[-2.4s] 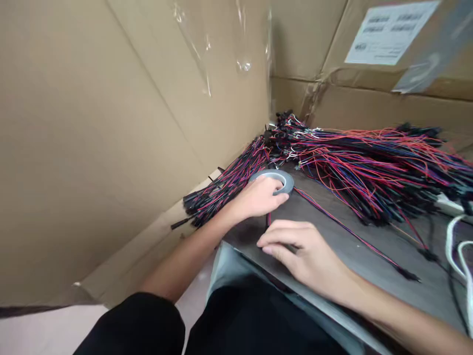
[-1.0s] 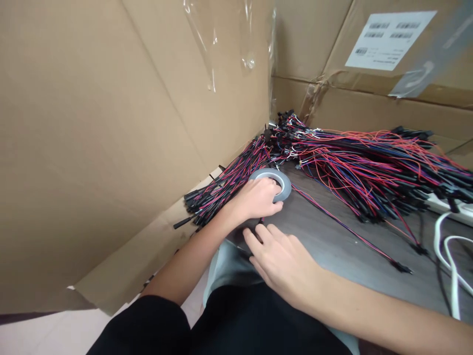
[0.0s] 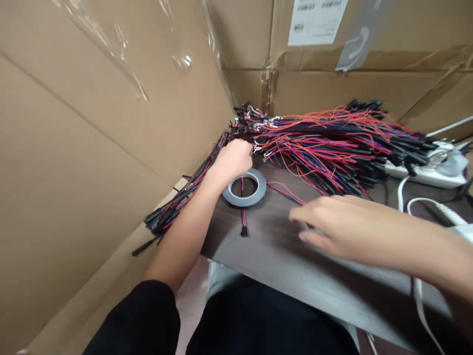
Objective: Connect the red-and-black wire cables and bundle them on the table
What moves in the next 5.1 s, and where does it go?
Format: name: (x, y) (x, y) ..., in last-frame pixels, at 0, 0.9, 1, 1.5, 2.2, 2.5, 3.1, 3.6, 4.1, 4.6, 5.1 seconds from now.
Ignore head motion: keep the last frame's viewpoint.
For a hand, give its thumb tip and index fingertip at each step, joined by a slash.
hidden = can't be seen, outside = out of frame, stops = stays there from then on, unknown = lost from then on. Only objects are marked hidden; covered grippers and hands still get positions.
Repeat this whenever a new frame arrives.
gray tape roll: (244, 187) (231, 166) (230, 165) (232, 162) (226, 162) stops
red-and-black wire cable: (285, 193) (284, 173) (288, 176) (334, 166) (303, 199) (289, 196) (279, 181) (277, 166) (286, 176) (293, 175) (293, 169)
left hand: (245, 156)/(252, 158) (222, 152)/(229, 146) (220, 150)/(226, 143) (217, 148)/(218, 143) (272, 179)/(285, 184) (270, 182)/(278, 186) (273, 169)/(277, 169) (242, 143)/(242, 144) (237, 153)/(246, 150) (240, 152)/(250, 154) (238, 136)/(240, 141)
right hand: (298, 220)/(295, 218) (286, 174)/(286, 183) (290, 173)/(292, 184) (395, 139)/(374, 155) (313, 194)/(316, 204) (295, 194)/(293, 196) (282, 183)/(283, 194) (311, 183)/(311, 191) (333, 196)/(331, 208) (346, 190)/(344, 203) (353, 186)/(347, 197)

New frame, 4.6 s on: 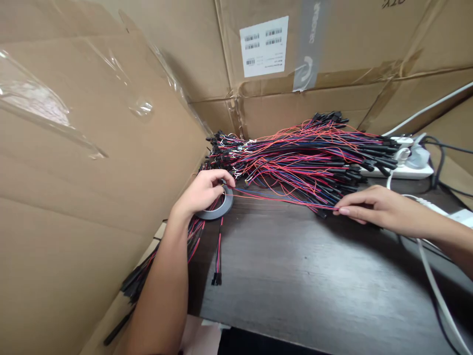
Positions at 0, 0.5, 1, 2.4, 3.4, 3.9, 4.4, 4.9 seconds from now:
red-and-black wire cable: (281, 200) (280, 196) (275, 194) (316, 222) (318, 226) (318, 231) (315, 216) (315, 219)
left hand: (222, 189)/(233, 188) (216, 176)/(219, 181) (209, 172)/(218, 174) (313, 225)/(314, 228) (315, 227)/(313, 232) (313, 231)/(310, 235) (311, 216)/(311, 221) (311, 222)/(310, 226)
right hand: (335, 212)/(337, 223) (340, 209)/(338, 217) (332, 209)/(322, 204) (327, 221)/(327, 220) (321, 228)/(322, 227) (320, 232)/(323, 231) (326, 223)/(332, 218) (319, 223)/(320, 219)

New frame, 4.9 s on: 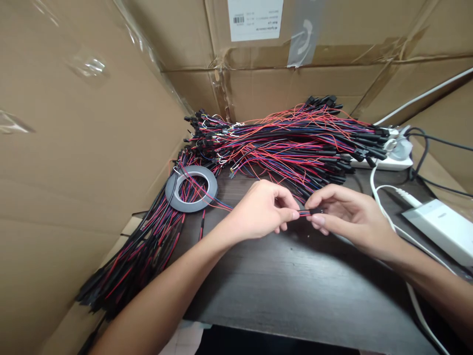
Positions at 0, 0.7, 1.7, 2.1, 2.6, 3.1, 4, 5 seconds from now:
red-and-black wire cable: (304, 213) (306, 217) (262, 80) (250, 201) (305, 211) (294, 230) (289, 233) (294, 225)
right hand: (307, 218)/(309, 213) (311, 218)/(315, 225) (391, 172)/(403, 173) (311, 200)/(323, 202) (307, 216)/(312, 218) (296, 234)/(297, 231) (290, 236)/(293, 236) (294, 229)/(298, 229)

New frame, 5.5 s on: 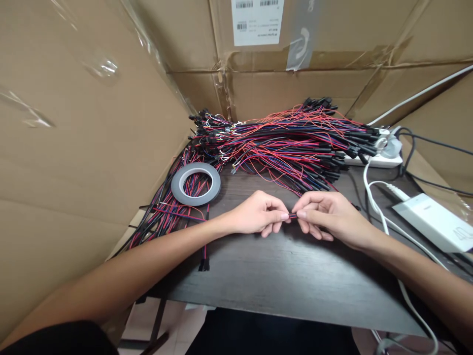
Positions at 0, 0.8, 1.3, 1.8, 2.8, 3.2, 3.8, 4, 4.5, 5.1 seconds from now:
red-and-black wire cable: (292, 215) (295, 206) (293, 210) (300, 214) (288, 228) (282, 231) (288, 225) (288, 225) (288, 219) (288, 207)
left hand: (289, 217)/(286, 224) (285, 210)/(282, 213) (286, 214)/(285, 218) (295, 217)/(296, 223) (284, 234)/(282, 235) (277, 235)/(280, 235) (287, 228)/(285, 233) (287, 228)/(285, 231) (284, 220)/(280, 225) (277, 209)/(273, 214)
right hand: (294, 213)/(295, 217) (309, 200)/(311, 202) (299, 211)/(304, 213) (296, 218)/(299, 217) (285, 235)/(290, 234) (285, 234)/(290, 236) (288, 227)/(293, 228) (292, 224)/(295, 228) (295, 220)/(302, 222) (308, 204)/(312, 206)

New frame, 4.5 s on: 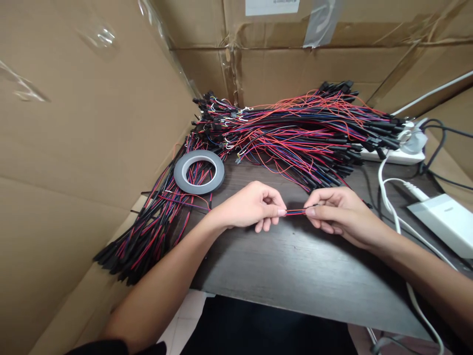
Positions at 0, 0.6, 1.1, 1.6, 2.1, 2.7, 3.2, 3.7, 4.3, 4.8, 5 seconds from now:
red-and-black wire cable: (293, 212) (294, 200) (294, 199) (300, 208) (299, 214) (299, 213) (295, 214) (297, 207) (296, 213) (293, 217) (293, 219)
left hand: (289, 213)/(284, 218) (281, 202)/(277, 206) (284, 201)/(283, 204) (298, 209)/(298, 217) (296, 215)/(298, 221) (296, 217)/(299, 222) (293, 215)/(295, 222) (293, 211)/(293, 216) (291, 214)/(291, 218) (288, 217)/(289, 223) (286, 220)/(290, 224)
right hand: (301, 214)/(307, 216) (316, 198)/(320, 201) (311, 199)/(307, 200) (300, 212)/(299, 209) (302, 215)/(305, 218) (301, 210)/(302, 217) (297, 211)/(293, 214) (303, 202)/(302, 208) (302, 212)/(304, 226) (297, 218)/(296, 232) (299, 219)/(302, 233)

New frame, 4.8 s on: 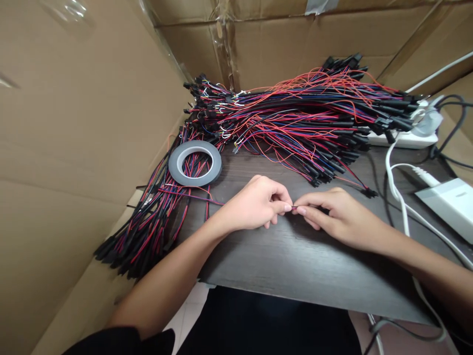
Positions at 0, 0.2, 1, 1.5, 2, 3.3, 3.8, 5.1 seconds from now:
red-and-black wire cable: (293, 207) (293, 210) (291, 212) (289, 215) stops
left hand: (289, 208)/(290, 214) (286, 211)/(291, 215) (281, 215)/(287, 219) (281, 215)/(286, 219) (279, 214)/(286, 216) (278, 211)/(283, 217) (279, 208)/(283, 215) (275, 209)/(278, 216)
right hand: (297, 208)/(297, 223) (300, 210)/(302, 223) (300, 213)/(296, 221) (301, 217)/(299, 226) (298, 216)/(299, 224) (293, 219)/(301, 227) (295, 213)/(302, 223) (293, 213)/(303, 223)

